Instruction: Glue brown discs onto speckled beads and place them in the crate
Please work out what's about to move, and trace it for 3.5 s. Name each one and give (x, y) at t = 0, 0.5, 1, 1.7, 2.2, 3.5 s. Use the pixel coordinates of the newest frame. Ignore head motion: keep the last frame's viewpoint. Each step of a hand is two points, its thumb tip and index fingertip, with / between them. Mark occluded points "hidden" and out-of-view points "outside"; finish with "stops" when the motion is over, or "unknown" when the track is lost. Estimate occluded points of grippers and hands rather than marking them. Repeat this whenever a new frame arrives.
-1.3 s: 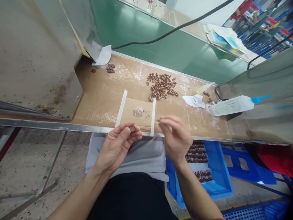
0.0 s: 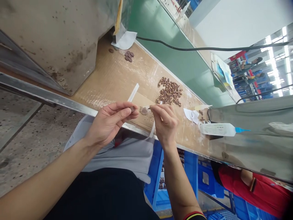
brown oval disc: (133, 109) (133, 110) (135, 113) (135, 113) (134, 113) (157, 113)
speckled brown bead: (149, 108) (149, 108) (144, 111) (140, 112) (139, 112) (160, 113)
left hand: (134, 110)/(134, 106) (133, 110)/(134, 105) (135, 113)/(135, 109) (135, 112)/(135, 109) (135, 112)/(134, 110) (137, 106)/(141, 108)
right hand: (155, 109)/(148, 109) (155, 109)/(149, 108) (150, 113)/(148, 111) (144, 112)/(144, 111) (143, 114)/(142, 111) (167, 116)/(166, 112)

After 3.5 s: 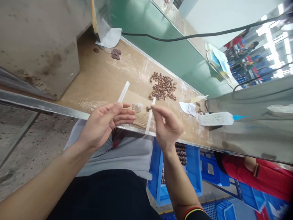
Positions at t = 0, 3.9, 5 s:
right hand: (158, 111)/(156, 107) (188, 161)/(182, 162) (163, 97)/(165, 86)

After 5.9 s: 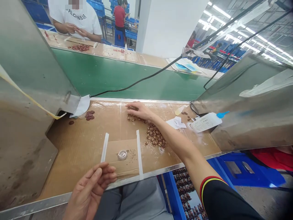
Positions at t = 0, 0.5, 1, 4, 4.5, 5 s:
pile of speckled beads: (152, 133) (156, 138) stops
brown oval disc: hidden hidden hidden outside (127, 199) (129, 207)
left hand: (104, 168)/(107, 165) (105, 172)/(108, 166) (106, 173)/(108, 164) outside (128, 201)/(127, 195) (131, 207)/(130, 206)
right hand: (127, 112)/(126, 109) (142, 129)/(143, 129) (152, 133)/(145, 127) (156, 161)/(155, 160) (156, 162)/(151, 160) (131, 211)/(127, 212)

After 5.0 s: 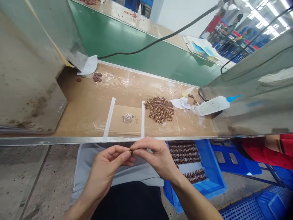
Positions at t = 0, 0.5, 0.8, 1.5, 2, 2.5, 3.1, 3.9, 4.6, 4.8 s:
brown oval disc: (130, 152) (119, 154) (113, 151) (101, 123) (101, 123) (102, 126) (110, 136) (113, 138) (113, 141) (115, 141)
speckled brown bead: hidden hidden (151, 126) (126, 118) (125, 119) (125, 118) (121, 131) (118, 135) (117, 138) (119, 138)
left hand: (133, 152)/(131, 153) (118, 156)/(122, 147) (112, 154)/(117, 146) (102, 124)/(101, 119) (102, 124)/(103, 118) (102, 127)/(103, 121) (108, 136)/(109, 133) (112, 139)/(111, 135) (113, 139)/(113, 136) (116, 139)/(115, 136)
right hand: (133, 153)/(131, 151) (152, 127)/(150, 125) (154, 128)/(151, 126) (131, 116)/(126, 118) (129, 116)/(125, 119) (131, 115)/(126, 118) (125, 129)/(125, 126) (122, 134)/(122, 131) (124, 138)/(116, 138) (125, 140)/(116, 140)

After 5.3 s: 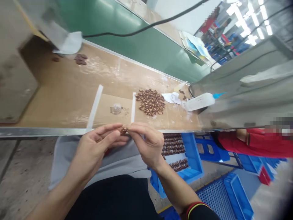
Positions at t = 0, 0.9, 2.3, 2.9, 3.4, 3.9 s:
brown oval disc: (122, 131) (165, 123) (175, 161) hidden hidden hidden
speckled brown bead: (126, 130) (166, 123) (178, 161) hidden hidden hidden
left hand: (122, 131)/(122, 126) (138, 139)/(135, 136) (170, 164)/(173, 170) (154, 166)/(153, 161) unknown
right hand: (133, 131)/(128, 129) (170, 125)/(165, 123) (178, 164)/(191, 165) (175, 157)/(172, 157) (169, 158)/(169, 156) (167, 157)/(168, 157)

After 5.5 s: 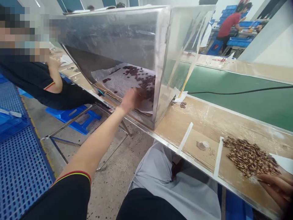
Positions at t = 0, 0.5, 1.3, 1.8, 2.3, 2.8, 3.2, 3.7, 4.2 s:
brown oval disc: hidden hidden (200, 157) (194, 151) (193, 151) (193, 150) (196, 150) (196, 152) (198, 152)
speckled brown bead: hidden hidden (227, 151) (211, 142) (207, 141) (210, 140) (218, 141) (211, 144) (216, 150)

